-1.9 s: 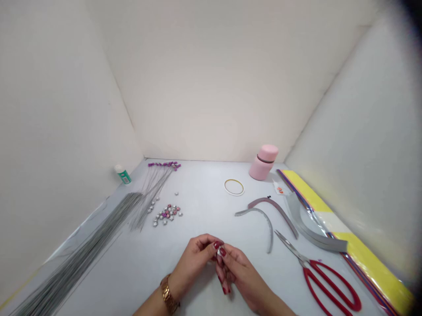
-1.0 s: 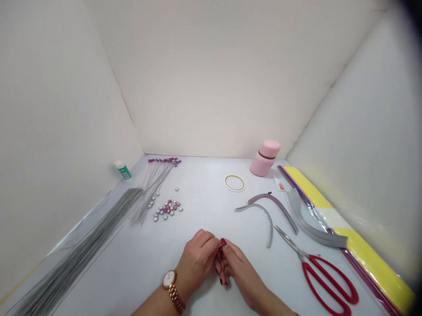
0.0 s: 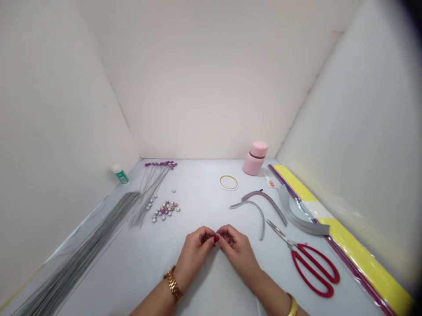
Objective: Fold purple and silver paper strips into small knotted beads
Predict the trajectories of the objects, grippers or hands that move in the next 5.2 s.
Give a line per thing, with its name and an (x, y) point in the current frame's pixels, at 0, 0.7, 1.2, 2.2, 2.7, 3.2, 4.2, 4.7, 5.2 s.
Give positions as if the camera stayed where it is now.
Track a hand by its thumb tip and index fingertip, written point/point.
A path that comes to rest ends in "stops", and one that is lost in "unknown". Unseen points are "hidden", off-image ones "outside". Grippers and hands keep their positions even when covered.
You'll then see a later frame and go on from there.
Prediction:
small silver folded paper bead: (217, 236) (215, 237) (216, 236) (216, 237) (213, 231) stops
red-handled scissors: (303, 256) (303, 256) (303, 256) (303, 256) (301, 256) (278, 254) (230, 248) stops
left hand: (215, 236)/(216, 239) (217, 240)/(221, 240) (219, 239)/(223, 243) (217, 234)/(215, 237) (212, 230)/(213, 231) (209, 229)/(210, 229) (214, 230)/(212, 231) stops
right hand: (218, 235)/(218, 238) (219, 232)/(221, 242) (220, 230)/(221, 241) (219, 229)/(219, 235) (311, 270)/(299, 250) unknown

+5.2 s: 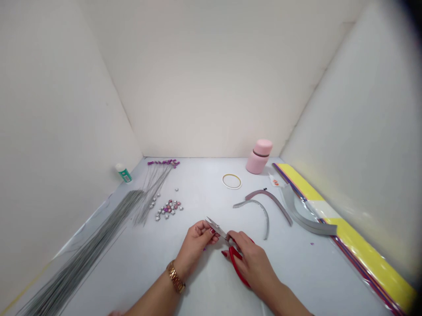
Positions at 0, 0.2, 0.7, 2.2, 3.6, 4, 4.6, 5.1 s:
small silver folded paper bead: (216, 231) (215, 228) (215, 229) (217, 241) (221, 241) stops
red-handled scissors: (233, 248) (245, 237) hidden (301, 249) stops
left hand: (217, 229)/(216, 231) (216, 227)/(215, 229) (215, 227)/(215, 230) (213, 246)/(218, 246) (218, 243)/(218, 248) (216, 243)/(218, 253) (218, 245)/(219, 258) unknown
right hand: (232, 249)/(226, 239) (246, 238)/(244, 228) unknown

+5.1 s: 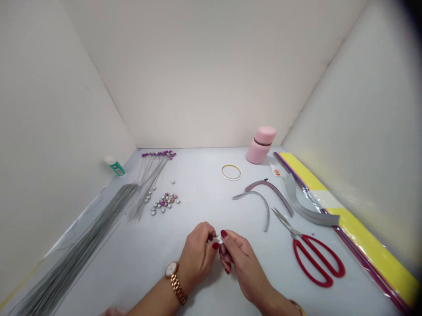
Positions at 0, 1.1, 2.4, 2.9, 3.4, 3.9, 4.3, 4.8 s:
right hand: (221, 232)/(224, 252) (221, 232)/(223, 251) (221, 233)/(224, 252) (222, 235)/(225, 255) (223, 240)/(222, 259) (221, 242)/(221, 261) (220, 236)/(221, 258) (222, 238)/(224, 258)

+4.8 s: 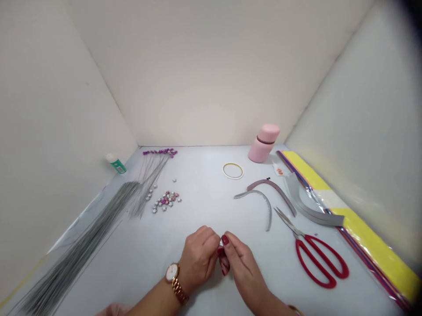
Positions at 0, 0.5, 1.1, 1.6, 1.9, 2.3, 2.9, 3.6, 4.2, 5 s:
left hand: (218, 245)/(219, 257) (217, 244)/(219, 249) (218, 243)/(223, 242) (217, 246)/(219, 256) (218, 247)/(221, 259) (218, 250)/(223, 257) (219, 255)/(220, 260) (218, 253)/(224, 261) (218, 256)/(221, 257) (218, 249)/(221, 253)
right hand: (223, 238)/(225, 258) (221, 237)/(223, 257) (224, 234)/(227, 254) (223, 239)/(227, 261) (223, 243)/(227, 265) (224, 246)/(224, 260) (227, 249)/(229, 266) (228, 258)/(219, 256) (227, 254)/(219, 258) (229, 250)/(221, 248)

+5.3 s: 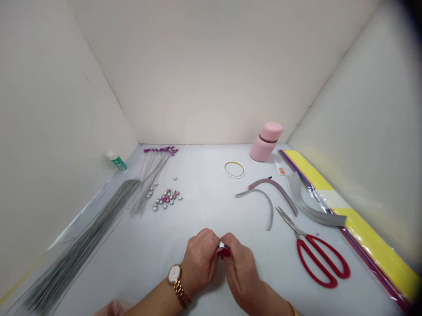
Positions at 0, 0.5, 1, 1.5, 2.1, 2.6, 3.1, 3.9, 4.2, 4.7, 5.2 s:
small silver folded paper bead: (222, 245) (221, 245) (223, 246) (223, 247) (223, 245) (222, 252) (221, 247) (220, 240) (224, 234) (223, 234) (221, 237)
left hand: (219, 248)/(222, 257) (218, 250)/(222, 255) (219, 248)/(222, 252) (219, 249)/(223, 257) (221, 250)/(223, 258) (219, 256)/(224, 263) (219, 252)/(224, 252) (215, 243)/(221, 250) (218, 238)/(226, 231) (218, 238)/(226, 238) (217, 239)/(224, 245)
right hand: (228, 252)/(220, 255) (228, 253)/(220, 254) (231, 251)/(223, 248) (231, 254)/(221, 248) (232, 254)/(222, 250) (228, 259)/(218, 253) (230, 254)/(222, 244) (226, 245)/(220, 249) (227, 227)/(225, 241) (225, 232)/(222, 247) (222, 236)/(222, 253)

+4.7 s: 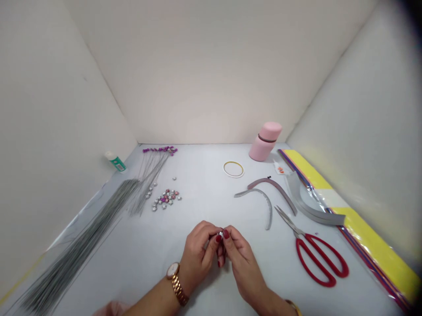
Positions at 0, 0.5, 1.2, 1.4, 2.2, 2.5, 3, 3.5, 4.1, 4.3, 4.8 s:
left hand: (217, 238)/(225, 238) (216, 239)/(223, 245) (213, 234)/(222, 228) (216, 237)/(223, 236) (213, 233)/(217, 225) (217, 234)/(223, 238) (216, 229)/(219, 238) unknown
right hand: (224, 232)/(221, 247) (221, 236)/(221, 253) (224, 231)/(220, 244) (224, 233)/(220, 245) (224, 229)/(221, 244) (223, 232)/(220, 246) (222, 227)/(220, 242) (222, 230)/(216, 237) (224, 228)/(217, 242) (223, 227)/(217, 238) (220, 225)/(212, 235)

